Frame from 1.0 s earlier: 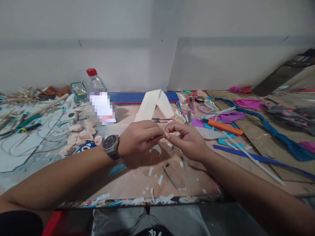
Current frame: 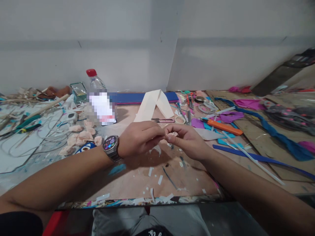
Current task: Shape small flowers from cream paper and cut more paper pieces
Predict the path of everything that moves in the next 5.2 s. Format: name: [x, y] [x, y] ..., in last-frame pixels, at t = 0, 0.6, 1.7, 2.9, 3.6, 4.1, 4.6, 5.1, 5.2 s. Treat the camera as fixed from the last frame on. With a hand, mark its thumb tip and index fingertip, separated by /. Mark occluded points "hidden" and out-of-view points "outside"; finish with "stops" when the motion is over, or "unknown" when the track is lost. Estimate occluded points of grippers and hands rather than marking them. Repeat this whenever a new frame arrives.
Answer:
small cream paper flower: [172, 134] [164, 131] [163, 131] [163, 131] [164, 131] stops
left hand: [163, 137]/[164, 137] [162, 130]/[160, 131] [162, 131]/[166, 129] [164, 133]/[162, 133] [164, 133]/[166, 133] [162, 133]/[167, 134] [162, 133]/[166, 136] [164, 135]/[166, 135] [164, 135]/[166, 135]
right hand: [163, 136]/[165, 139] [165, 132]/[166, 134] [163, 133]/[162, 132] [165, 132]/[165, 132] [164, 132]/[166, 133] [164, 133]/[166, 133] [165, 134]/[167, 134] stops

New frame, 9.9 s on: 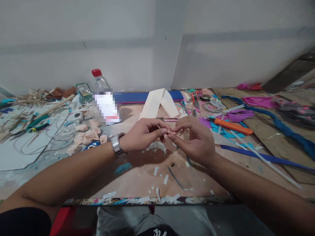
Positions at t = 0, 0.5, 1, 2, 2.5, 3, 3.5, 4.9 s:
left hand: [171, 130]/[171, 134] [172, 134]/[175, 135] [172, 134]/[172, 136] [171, 133]/[174, 135] [172, 136]/[177, 136] [172, 137]/[174, 140] [169, 133]/[173, 138] [173, 132]/[169, 125]

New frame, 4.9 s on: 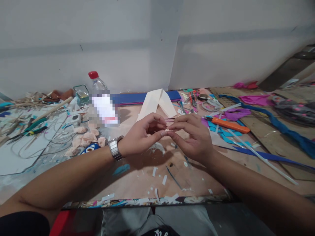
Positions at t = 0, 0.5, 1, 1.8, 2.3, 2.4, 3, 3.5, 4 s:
left hand: [170, 133]/[166, 125] [167, 132]/[166, 126] [168, 135]/[171, 132] [170, 136]/[169, 130] [169, 134]/[171, 123] [168, 133]/[172, 122] [167, 135]/[177, 120] [168, 135]/[178, 116] [170, 136]/[171, 132]
right hand: [167, 131]/[168, 130] [166, 133]/[171, 132] [165, 135]/[172, 133] [169, 132]/[172, 132] [168, 131]/[171, 132] [167, 132]/[171, 132] [166, 133]/[169, 129] [167, 135]/[170, 132] [163, 139]/[170, 133]

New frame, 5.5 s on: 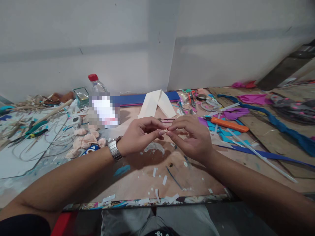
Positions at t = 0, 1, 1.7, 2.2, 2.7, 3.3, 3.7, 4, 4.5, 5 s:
left hand: [167, 133]/[166, 129] [169, 131]/[167, 128] [166, 129]/[165, 124] [166, 128]/[163, 126] [167, 129]/[165, 128] [167, 129]/[167, 128] [167, 130]/[168, 128] [169, 134]/[174, 127] [169, 135]/[173, 130] [166, 130]/[169, 128]
right hand: [167, 132]/[169, 131] [168, 132]/[170, 130] [166, 132]/[166, 125] [167, 132]/[166, 128] [166, 131]/[167, 131] [165, 132]/[167, 131] [165, 132]/[168, 131] [165, 132]/[171, 132] [166, 132]/[172, 132] [165, 132]/[168, 131]

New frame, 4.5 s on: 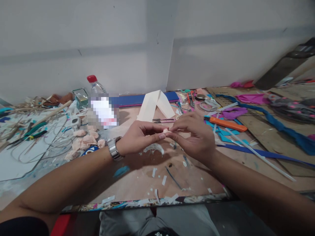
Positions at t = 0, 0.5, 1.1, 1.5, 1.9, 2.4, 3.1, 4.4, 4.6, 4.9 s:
left hand: [168, 135]/[172, 131] [166, 131]/[168, 128] [167, 134]/[172, 128] [165, 131]/[170, 128] [165, 133]/[175, 127] [165, 131]/[169, 119] [167, 133]/[167, 129] [164, 130]/[165, 127] [163, 129]/[164, 126] [162, 129]/[162, 126]
right hand: [165, 133]/[171, 132] [165, 132]/[168, 131] [164, 133]/[168, 133] [165, 132]/[167, 131] [163, 132]/[169, 130] [165, 132]/[162, 126] [162, 136]/[168, 132] stops

